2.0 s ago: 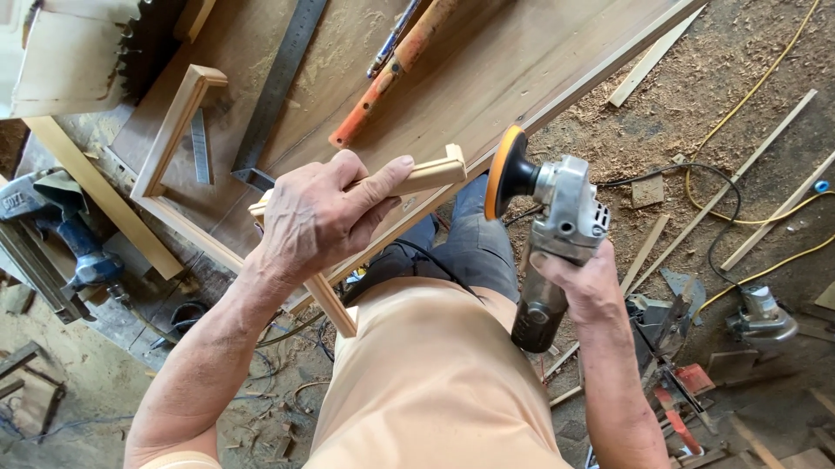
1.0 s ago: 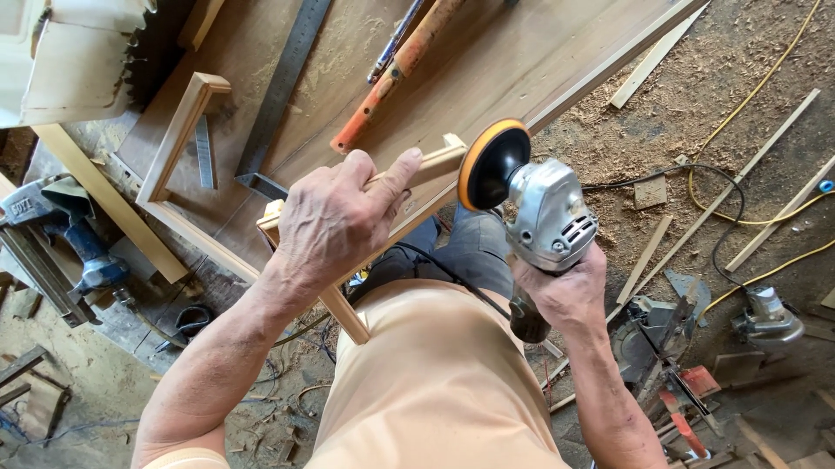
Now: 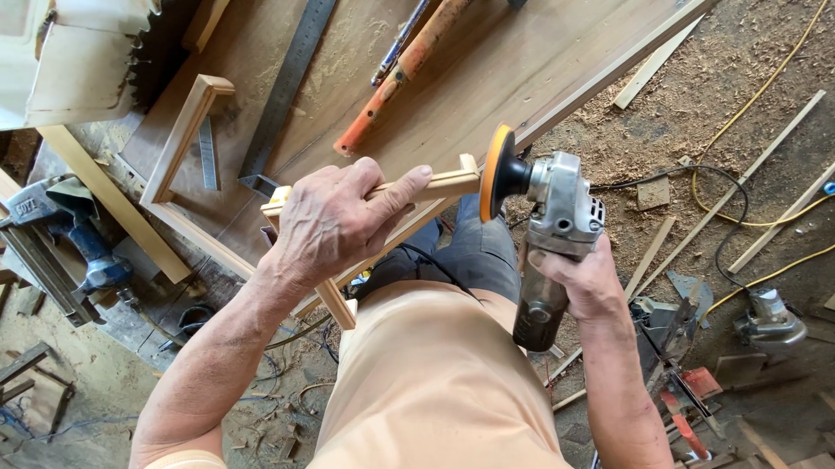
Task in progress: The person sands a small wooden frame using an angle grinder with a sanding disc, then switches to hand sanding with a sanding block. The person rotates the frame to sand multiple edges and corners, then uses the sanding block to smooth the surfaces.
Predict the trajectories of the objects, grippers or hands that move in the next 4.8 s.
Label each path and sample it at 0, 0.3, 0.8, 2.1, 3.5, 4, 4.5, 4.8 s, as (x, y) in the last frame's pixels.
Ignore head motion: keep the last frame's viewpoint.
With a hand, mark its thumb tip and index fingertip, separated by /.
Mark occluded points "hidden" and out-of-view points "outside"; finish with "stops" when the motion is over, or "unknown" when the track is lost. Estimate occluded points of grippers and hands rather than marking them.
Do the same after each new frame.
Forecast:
L-shaped wooden frame: (378, 191) (376, 203) (262, 286) (294, 106) (294, 106) (294, 106) (294, 106) (336, 74)
angle grinder with orange sanding disc: (555, 232) (557, 236) (589, 242) (673, 243) (230, 300) (215, 267) (220, 291) (220, 291)
folded dark red sandpaper block: (269, 236) (269, 236) (269, 236) (269, 236) (269, 236) (297, 248) (352, 312) (355, 299)
left hand: (404, 201)/(431, 168) (397, 219)/(424, 193) (302, 232)/(315, 182) (524, 294)/(534, 274) (277, 336)/(233, 327) (263, 303)/(206, 301) (363, 298)/(367, 295) (357, 287)/(364, 277)
right hand: (525, 260)/(540, 237) (512, 267)/(535, 224) (574, 264)/(591, 190) (682, 252)/(651, 205) (308, 204)/(296, 196) (309, 240)/(306, 211) (323, 186)/(309, 169) (373, 155)/(367, 141)

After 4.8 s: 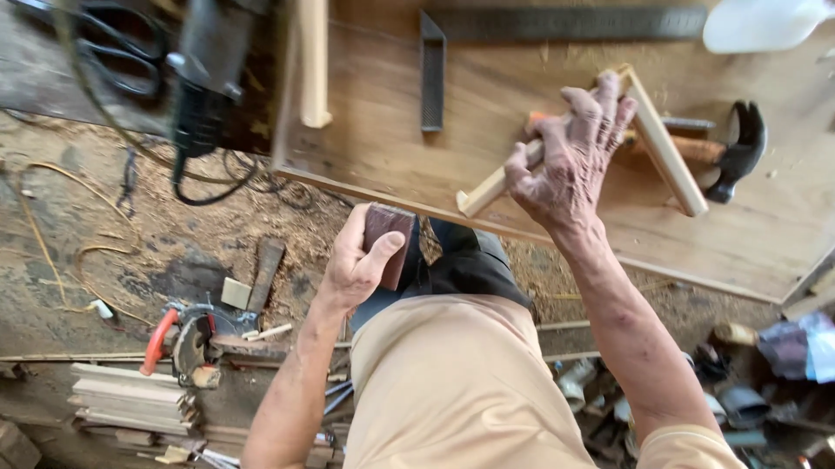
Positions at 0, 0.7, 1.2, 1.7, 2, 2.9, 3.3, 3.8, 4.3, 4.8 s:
L-shaped wooden frame: (620, 89) (571, 141) (570, 142) (579, 145) (571, 146) (571, 145) (577, 146) (571, 142) (570, 143) (577, 145)
folded dark red sandpaper block: (386, 241) (469, 193) (473, 209) (460, 224) (469, 217) (469, 222) (407, 247) (455, 206) (456, 198) (464, 198)
left hand: (397, 233)/(393, 220) (477, 204)/(474, 155) (471, 223)/(475, 181) (460, 227)/(471, 211) (466, 221)/(477, 212) (465, 227)/(476, 215) (417, 259)/(421, 229) (457, 219)/(456, 191) (464, 214)/(460, 170) (463, 211)/(460, 168)
right hand: (525, 151)/(535, 136) (555, 148)/(595, 89) (559, 147)/(598, 102) (555, 145)/(606, 122) (550, 139)/(604, 123) (548, 136)/(600, 123) (556, 144)/(599, 128) (553, 143)/(610, 133) stops

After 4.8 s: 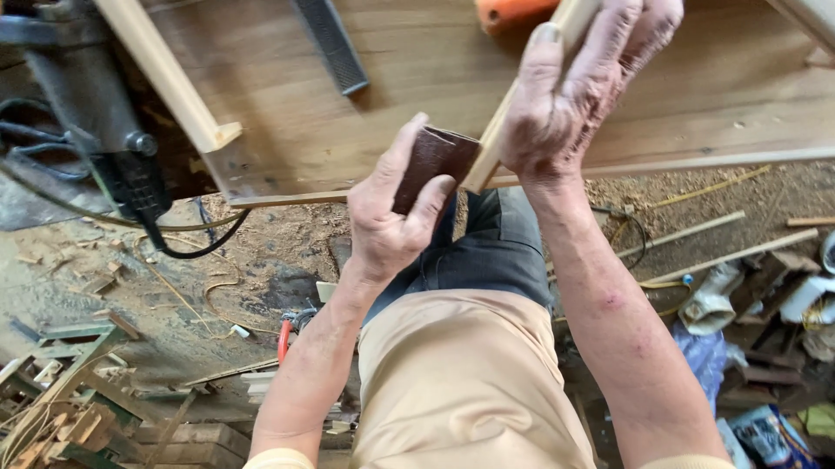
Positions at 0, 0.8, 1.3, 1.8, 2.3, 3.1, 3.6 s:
folded dark red sandpaper block: (436, 164) (447, 147) (439, 163) (435, 174) (471, 103) (464, 124) (426, 192)
left hand: (442, 182)/(413, 129) (453, 162)/(425, 111) (445, 158)/(424, 107) (445, 181)/(418, 131) (463, 130)/(445, 72) (461, 144)/(437, 93) (435, 199)/(413, 155)

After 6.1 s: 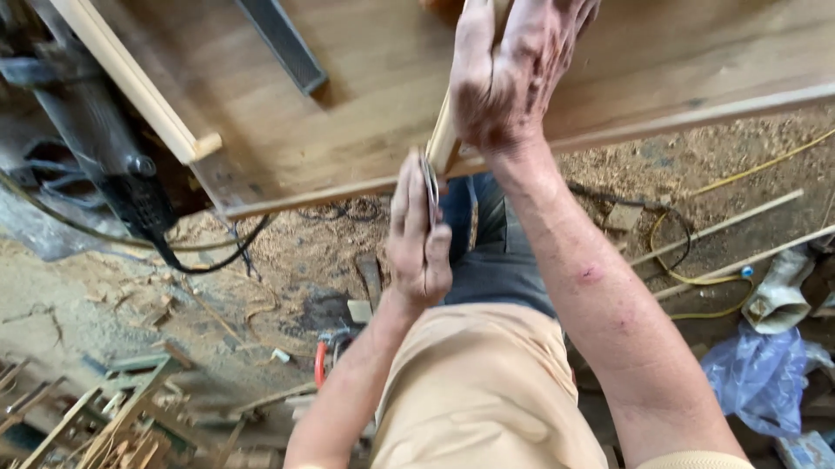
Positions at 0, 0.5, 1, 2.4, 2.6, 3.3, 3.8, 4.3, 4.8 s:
folded dark red sandpaper block: (431, 193) (438, 196) (447, 196) (408, 218) (430, 191) (437, 198) (446, 198) (441, 201) (338, 192)
left hand: (437, 222)/(415, 164) (450, 215)/(417, 167) (449, 213)/(422, 167) (413, 247)/(397, 197) (432, 223)/(412, 177) (439, 224)/(413, 177) (454, 217)/(425, 182) (456, 219)/(411, 181) (376, 218)/(322, 181)

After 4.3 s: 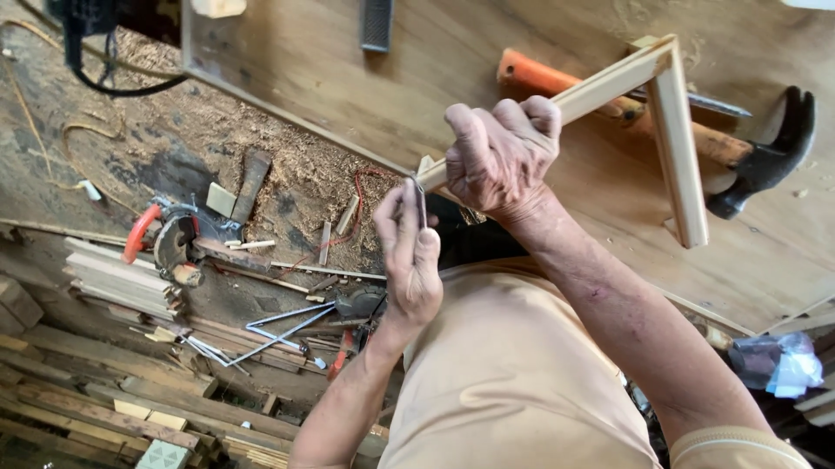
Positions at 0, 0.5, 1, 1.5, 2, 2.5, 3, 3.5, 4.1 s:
L-shaped wooden frame: (613, 82) (616, 79) (606, 89) (608, 83) (606, 87) (597, 93) (627, 104) (455, 157) (459, 155)
folded dark red sandpaper block: (419, 205) (355, 151) (420, 200) (416, 193) (415, 189) (375, 223) (370, 198) (407, 187) (421, 181)
left hand: (421, 225)/(407, 173) (372, 192)/(346, 132) (427, 221)/(402, 173) (416, 220)/(399, 169) (413, 210)/(408, 160) (403, 235)/(346, 192) (396, 212)/(367, 188) (426, 197)/(398, 174) (438, 194)/(411, 172)
right hand: (471, 137)/(451, 123) (476, 132)/(451, 116) (463, 138)/(447, 119) (468, 136)/(444, 118) (469, 136)/(447, 120) (470, 135)/(451, 115) (499, 109)/(510, 123) (507, 111)/(496, 107) (504, 107)/(494, 100)

